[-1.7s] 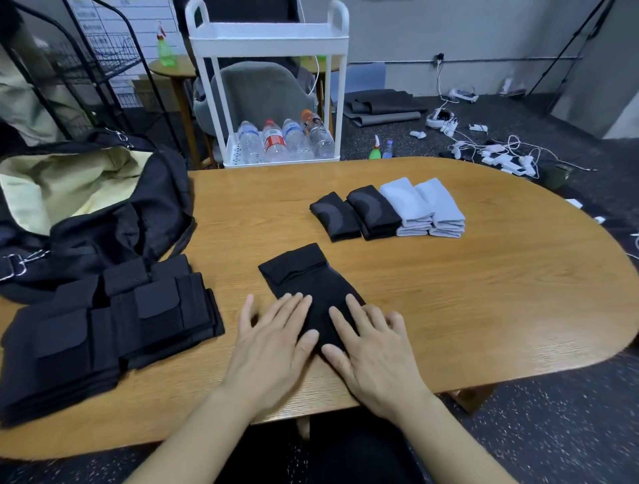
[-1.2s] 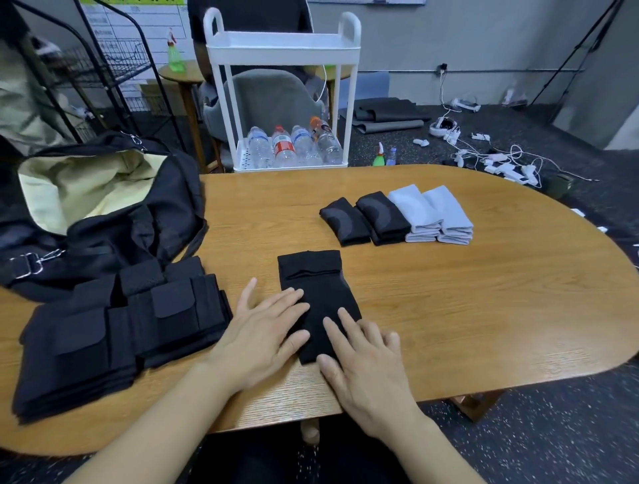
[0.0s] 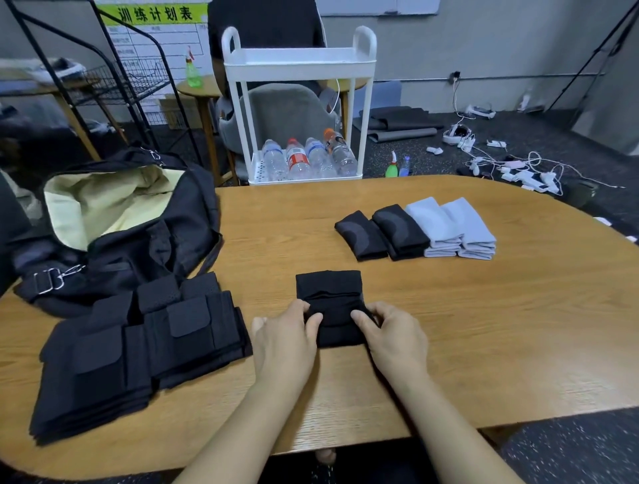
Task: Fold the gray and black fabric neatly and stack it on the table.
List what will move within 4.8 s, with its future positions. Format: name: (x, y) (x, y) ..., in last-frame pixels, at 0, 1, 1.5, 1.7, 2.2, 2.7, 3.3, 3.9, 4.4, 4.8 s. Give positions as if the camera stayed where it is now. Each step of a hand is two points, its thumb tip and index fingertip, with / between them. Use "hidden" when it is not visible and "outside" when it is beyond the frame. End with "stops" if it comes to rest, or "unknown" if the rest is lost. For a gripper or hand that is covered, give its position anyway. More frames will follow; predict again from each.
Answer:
black fabric sleeve with gray patch: (330, 308) (327, 303) (328, 306) (328, 303) (328, 306) (327, 291) (329, 292) (326, 292) (332, 299) (340, 302)
left hand: (316, 302)/(307, 297) (334, 345)/(326, 307) (318, 361)/(317, 333) (316, 340)/(310, 349) (316, 335)/(320, 324) (302, 279)/(288, 263) (298, 278)/(298, 281) (329, 317)/(313, 276) (315, 292)/(307, 274) (312, 287)/(303, 293)
right hand: (355, 307)/(359, 309) (336, 342)/(344, 317) (352, 349)/(357, 310) (352, 360)/(341, 321) (355, 323)/(337, 304) (348, 273)/(356, 262) (355, 268)/(361, 271) (334, 310)/(334, 278) (349, 293)/(352, 280) (366, 282)/(376, 276)

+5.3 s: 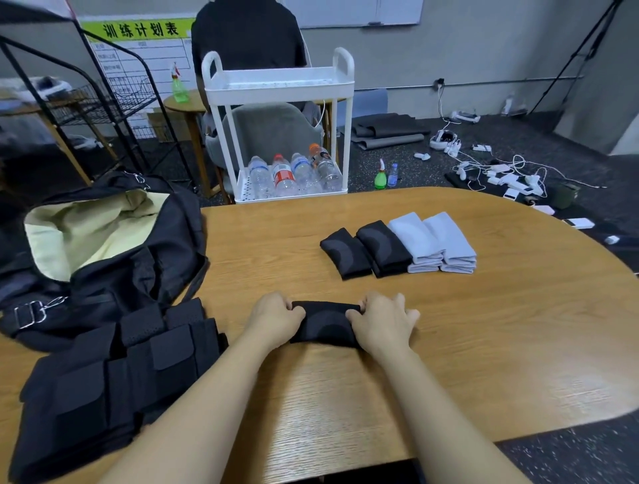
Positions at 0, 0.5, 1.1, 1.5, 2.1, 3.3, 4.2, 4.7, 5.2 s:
black fabric sleeve with gray patch: (326, 323) (334, 292) (347, 249) (356, 251) (349, 244) (352, 235) stops
stack of wide black velcro braces: (77, 415) (77, 415) (77, 415) (77, 415) (77, 415) (77, 415) (77, 415) (92, 423) (187, 389)
stack of wide black velcro braces: (174, 365) (174, 365) (174, 365) (174, 365) (174, 365) (174, 365) (174, 365) (171, 383) (252, 363)
left hand: (297, 308)/(291, 316) (307, 267)/(322, 262) (339, 233)/(351, 222) (352, 228)/(356, 220) (365, 252)/(364, 230) (337, 244)/(340, 218) (91, 380)/(48, 341) (102, 405)/(8, 382) (191, 379)/(184, 345)
right hand: (354, 303)/(360, 311) (369, 291)/(360, 284) (369, 272)/(367, 262) (382, 253)/(379, 241) (375, 245)/(384, 227) (368, 247)/(394, 230) (162, 360)/(185, 314) (175, 375)/(196, 324) (248, 358)/(269, 313)

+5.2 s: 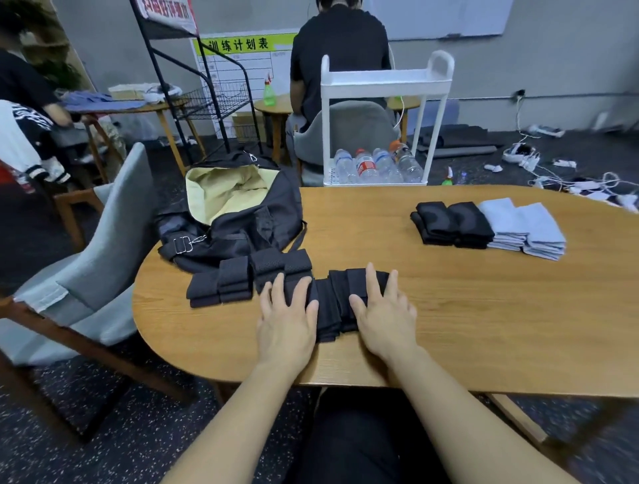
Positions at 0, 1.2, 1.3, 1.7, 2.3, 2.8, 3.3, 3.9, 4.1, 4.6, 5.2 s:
stack of wide black velcro braces: (305, 308) (448, 262) (452, 260) (459, 255) (463, 248) stops
stack of wide black velcro braces: (359, 295) (514, 272) (519, 270) (527, 266) stops
small folded black strap: (203, 285) (203, 285) (203, 285) (203, 285) (203, 285) (203, 285) (232, 285) (346, 284) (389, 283) (425, 274) (431, 272)
small folded black strap: (205, 300) (205, 300) (205, 300) (205, 300) (205, 300) (217, 298) (230, 295) (346, 295) hidden hidden hidden
bunch of folded black straps: (267, 267) (267, 267) (267, 267) (267, 267) (267, 267) (267, 267) (289, 277) (406, 293) (451, 298) (482, 297) (490, 298)
left hand: (312, 298)/(305, 275) (460, 250)/(454, 233) (464, 247)/(458, 231) (470, 241)/(465, 226) (372, 249)/(364, 226) (254, 299)/(239, 255) (270, 296)/(262, 262) (388, 308)/(386, 272) (429, 312)/(432, 276) (465, 303)/(468, 269) (468, 305)/(474, 263)
right hand: (354, 293)/(371, 262) (512, 263)/(538, 242) (517, 260)/(543, 241) (523, 255)/(548, 238) (379, 253)/(400, 227) (267, 283)/(269, 242) (285, 297)/(287, 260) (403, 313)/(417, 274) (444, 317)/(465, 278) (467, 338)/(494, 301) (484, 326)/(509, 283)

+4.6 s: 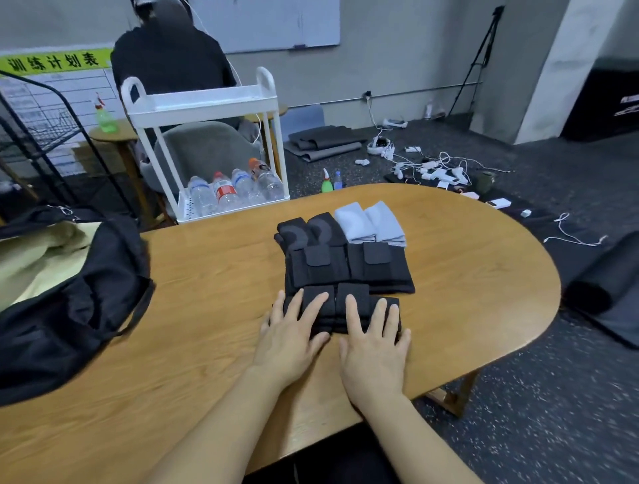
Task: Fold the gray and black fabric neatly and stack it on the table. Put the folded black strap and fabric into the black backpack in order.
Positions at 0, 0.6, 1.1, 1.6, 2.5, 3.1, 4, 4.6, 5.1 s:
bunch of folded black straps: (352, 305) (359, 303) (373, 301) stops
black backpack with yellow lining: (58, 294) (58, 294) (58, 294) (58, 294) (71, 311) (123, 311) (197, 325) (210, 335) (210, 334)
left hand: (327, 328)/(324, 290) (331, 329)/(326, 284) (258, 330)/(251, 280) (69, 334)/(33, 286) (53, 347)/(26, 295) (108, 369)/(81, 306) (123, 292)/(110, 249) (113, 278)/(123, 255) (142, 293)/(132, 258)
right hand: (340, 360)/(355, 313) (351, 342)/(362, 293) (283, 351)/(284, 286) (103, 323)/(88, 272) (83, 310)/(87, 310) (165, 302)/(154, 309) (202, 292)/(204, 283) (207, 272)/(204, 248) (224, 264)/(214, 236)

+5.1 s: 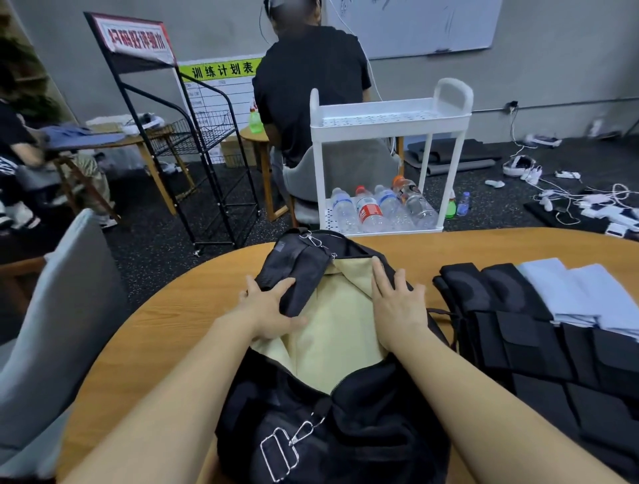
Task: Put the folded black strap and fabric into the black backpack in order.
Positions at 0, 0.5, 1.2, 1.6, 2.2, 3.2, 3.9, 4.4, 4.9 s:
small folded black strap: (489, 398) (489, 398) (489, 398) (489, 398) (489, 398) (510, 406) (322, 323) (314, 304) (313, 294)
black backpack with yellow lining: (332, 361) (335, 362) (333, 360) (337, 357) (342, 363) (341, 364) (342, 372) (338, 373) (344, 372)
left hand: (299, 320)/(291, 276) (295, 301)/(292, 258) (289, 315)/(292, 257) (294, 304)/(302, 244) (305, 322)/(304, 280) (283, 323)/(268, 283) (283, 321)/(266, 275) stops
right hand: (383, 305)/(373, 269) (391, 302)/(389, 275) (374, 316)/(377, 287) (388, 311)/(398, 278) (372, 389)/(394, 356) (521, 467)/(511, 452) (333, 331)/(327, 328) (314, 322)/(314, 291) (316, 330)/(309, 298)

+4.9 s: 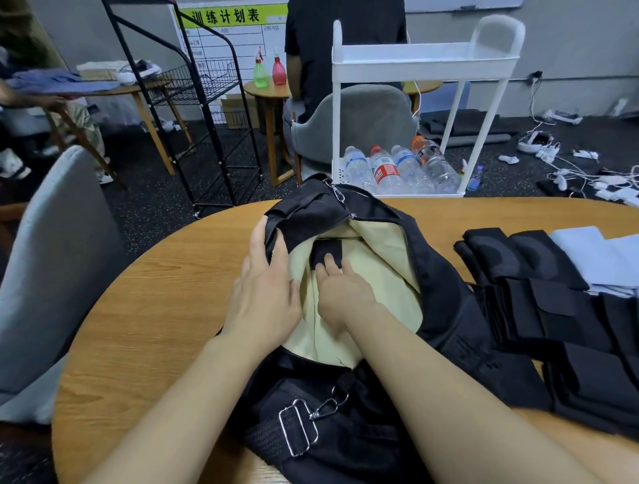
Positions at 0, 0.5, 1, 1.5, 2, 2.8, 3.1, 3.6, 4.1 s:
small folded black strap: (520, 381) (520, 381) (521, 391) (521, 401) (395, 295) (351, 248) (353, 249) (353, 258) (353, 258)
left hand: (295, 276)/(279, 227) (296, 283)/(288, 234) (296, 297)/(294, 243) (287, 296)/(287, 241) (294, 286)/(288, 233) (307, 282)/(293, 225) (308, 282)/(294, 227) (305, 292)/(299, 240) (301, 299)/(296, 251)
right hand: (328, 290)/(321, 257) (342, 297)/(327, 262) (517, 424)/(497, 379) outside/(515, 454) (405, 358)/(397, 337) (351, 269)/(347, 234) (351, 276)/(353, 242) (379, 289)/(373, 244) (581, 396)/(631, 346)

